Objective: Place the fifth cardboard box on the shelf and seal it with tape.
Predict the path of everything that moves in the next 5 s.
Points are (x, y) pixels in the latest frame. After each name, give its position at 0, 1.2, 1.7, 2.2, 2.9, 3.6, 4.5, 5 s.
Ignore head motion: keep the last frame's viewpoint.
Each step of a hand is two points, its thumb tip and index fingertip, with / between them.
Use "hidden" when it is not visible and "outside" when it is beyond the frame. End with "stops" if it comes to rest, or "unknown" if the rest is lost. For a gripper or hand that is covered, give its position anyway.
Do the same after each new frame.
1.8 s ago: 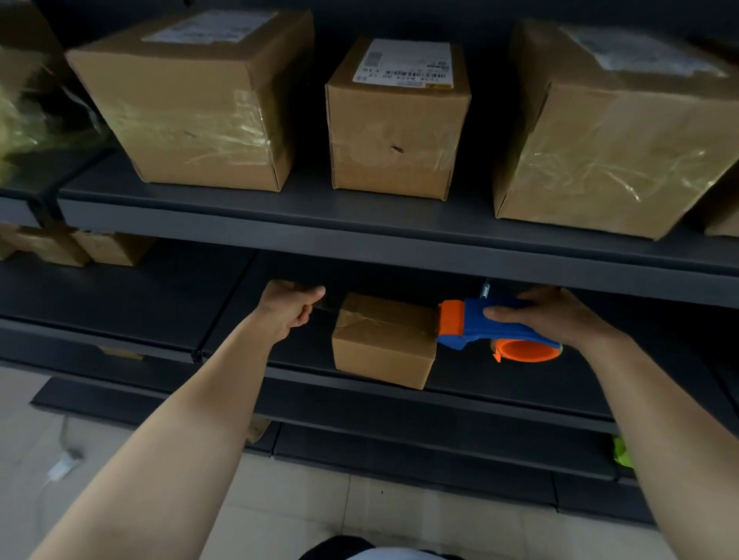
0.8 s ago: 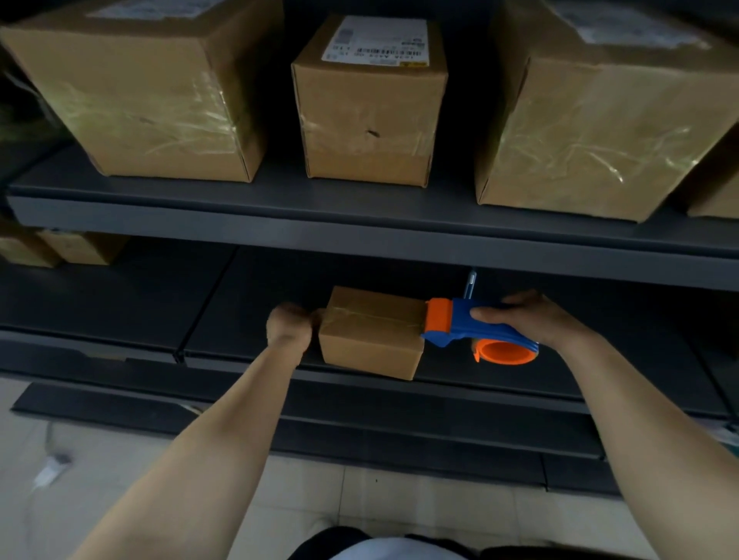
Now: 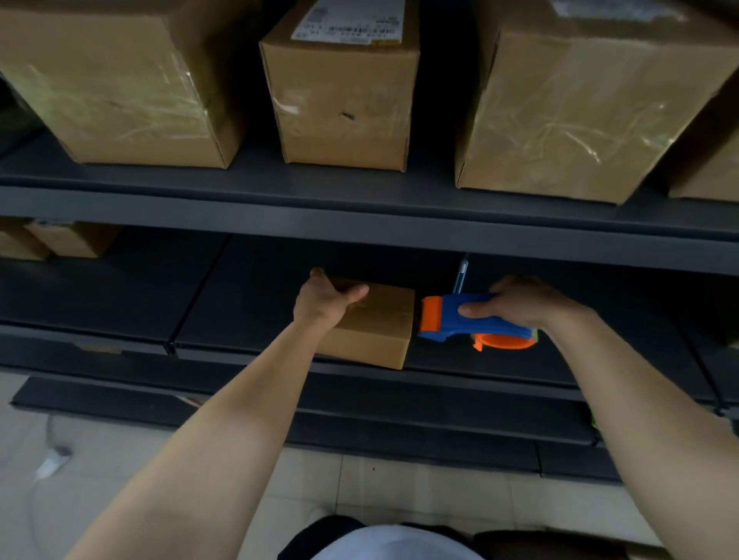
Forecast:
blue and orange tape dispenser: (478, 320) (501, 329) (499, 331) (504, 316) (448, 311) (497, 316) (483, 322) (469, 329)
left hand: (367, 285)/(326, 272) (330, 288)/(323, 298) (329, 286)/(322, 295) (311, 267)/(317, 260) (391, 271)/(395, 284) (330, 278)/(322, 290) (338, 286)/(333, 292) (333, 289)/(322, 300)
right hand: (456, 309)/(485, 307) (445, 300)/(471, 312) (411, 295)/(410, 313) (500, 344)/(503, 338) (467, 327)/(461, 320) (480, 299)/(500, 293) (464, 308)/(491, 295) (455, 310)/(481, 305)

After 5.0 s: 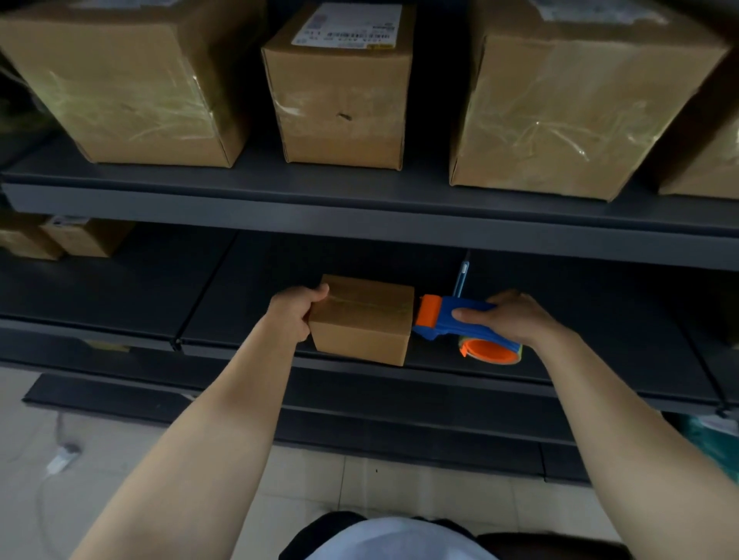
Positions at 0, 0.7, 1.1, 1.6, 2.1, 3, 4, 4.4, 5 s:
small cardboard box: (361, 319) (360, 318) (362, 321) (332, 312) (337, 317) (344, 321) (321, 324) (326, 323) (332, 320)
blue and orange tape dispenser: (468, 327) (469, 331) (459, 319) (387, 292) (412, 306) (424, 353) (338, 303) (431, 353) (408, 370)
left hand: (334, 287)/(323, 297) (428, 317)/(387, 270) (397, 304)/(383, 266) (333, 247)/(326, 265) (336, 258)/(324, 284) (340, 258)/(318, 257) (308, 259)/(292, 284) (313, 265)/(298, 286) (346, 293)/(312, 284)
right hand: (453, 307)/(481, 303) (454, 315)/(478, 321) (444, 301)/(467, 318) (371, 261)/(413, 270) (392, 272)/(432, 286) (407, 324)/(445, 353) (322, 272)/(365, 289) (409, 320)/(458, 351) (390, 338)/(430, 362)

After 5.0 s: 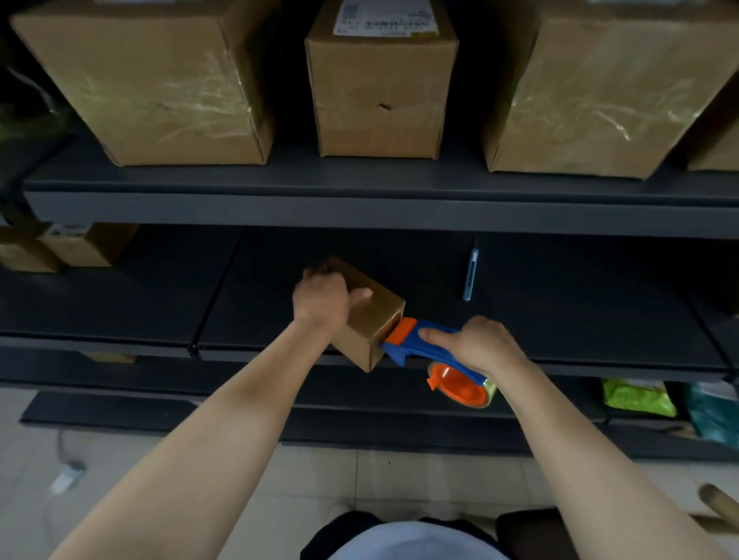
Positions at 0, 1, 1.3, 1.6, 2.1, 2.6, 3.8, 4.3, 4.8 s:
small cardboard box: (360, 314) (362, 304) (349, 308) (351, 301) (358, 302) (375, 301) (367, 312) stops
blue and orange tape dispenser: (442, 358) (440, 316) (392, 291) (446, 311) (435, 333) (444, 311) (472, 323) (461, 318) (462, 321)
left hand: (368, 287)/(331, 280) (365, 263)/(341, 282) (334, 248)/(326, 277) (341, 240)/(318, 265) (364, 254)/(345, 250) (387, 265)/(356, 249) (340, 272)/(332, 288) (341, 270)/(335, 290) (345, 273)/(337, 299)
right hand: (419, 328)/(458, 350) (424, 285)/(460, 319) (369, 255)/(412, 281) (425, 275)/(466, 308) (414, 302)/(453, 329) (425, 281)/(464, 308) (441, 302)/(481, 301) (436, 304)/(478, 298) (432, 309)/(475, 297)

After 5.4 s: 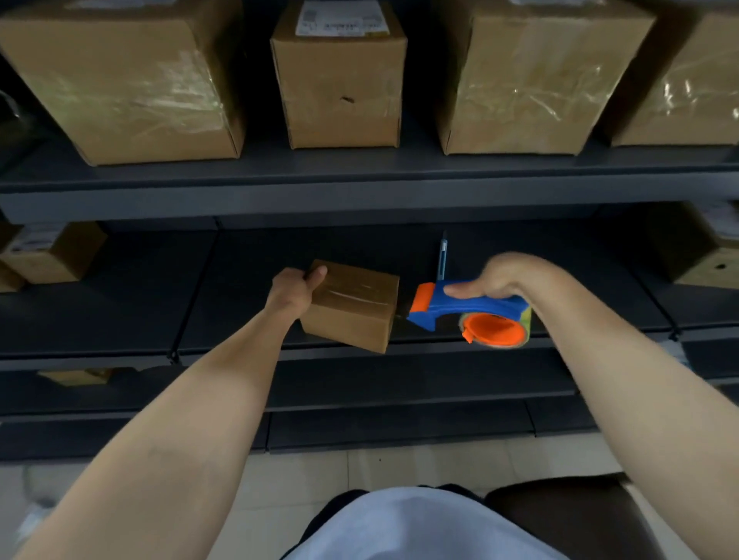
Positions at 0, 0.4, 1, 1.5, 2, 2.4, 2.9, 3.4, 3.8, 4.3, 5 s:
small cardboard box: (350, 306) (350, 302) (354, 304) (355, 299) (359, 298) (356, 300) (349, 298) (342, 302) (367, 330) outside outside
blue and orange tape dispenser: (470, 312) (455, 294) (512, 292) stops
left hand: (323, 266)/(314, 293) (321, 264)/(314, 290) (332, 260)/(319, 285) (332, 269)/(327, 286) (323, 269)/(319, 274) (313, 287)/(308, 273) (356, 345)/(332, 309) (345, 361)/(310, 311) (358, 419)/(306, 328) (725, 450)/(614, 243) outside
right hand: (438, 292)/(486, 297) (446, 286)/(475, 295) (354, 271)/(399, 278) (378, 277)/(390, 277) (378, 278)/(385, 285) (357, 320)/(405, 275) (361, 339)/(369, 296) (356, 349)/(371, 293) (378, 410)/(413, 319) outside outside

